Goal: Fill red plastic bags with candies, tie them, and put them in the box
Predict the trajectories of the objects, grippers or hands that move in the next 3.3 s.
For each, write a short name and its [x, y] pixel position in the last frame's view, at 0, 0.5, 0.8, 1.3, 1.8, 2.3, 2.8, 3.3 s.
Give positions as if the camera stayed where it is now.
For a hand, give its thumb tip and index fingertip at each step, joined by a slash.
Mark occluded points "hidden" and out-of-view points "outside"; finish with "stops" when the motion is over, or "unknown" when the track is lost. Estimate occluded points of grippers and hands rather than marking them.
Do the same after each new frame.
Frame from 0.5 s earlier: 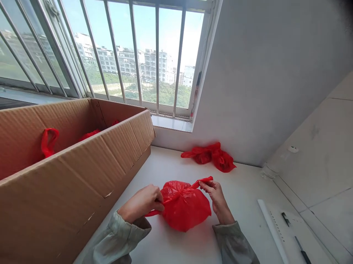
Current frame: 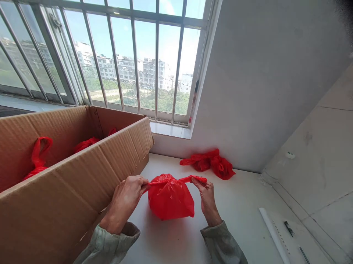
large filled red plastic bag: [170, 198] [156, 191] [156, 187] [156, 180] [156, 180] [156, 180] [156, 180] [151, 195]
small red plastic bag with long handles: [201, 162] [197, 160] [197, 178] [197, 206] [193, 191] [187, 185] [195, 197] [206, 212]
left hand: [148, 184]/[145, 196] [165, 196]/[167, 183] [156, 187]/[167, 177] [188, 214]/[196, 197] [190, 189]/[193, 185] [183, 190]/[182, 177] [148, 211]/[151, 201] outside
right hand: [191, 178]/[188, 180] [198, 163]/[199, 154] [208, 180]/[199, 173] [205, 214]/[201, 202] [198, 192]/[193, 186] [216, 168]/[216, 160] unknown

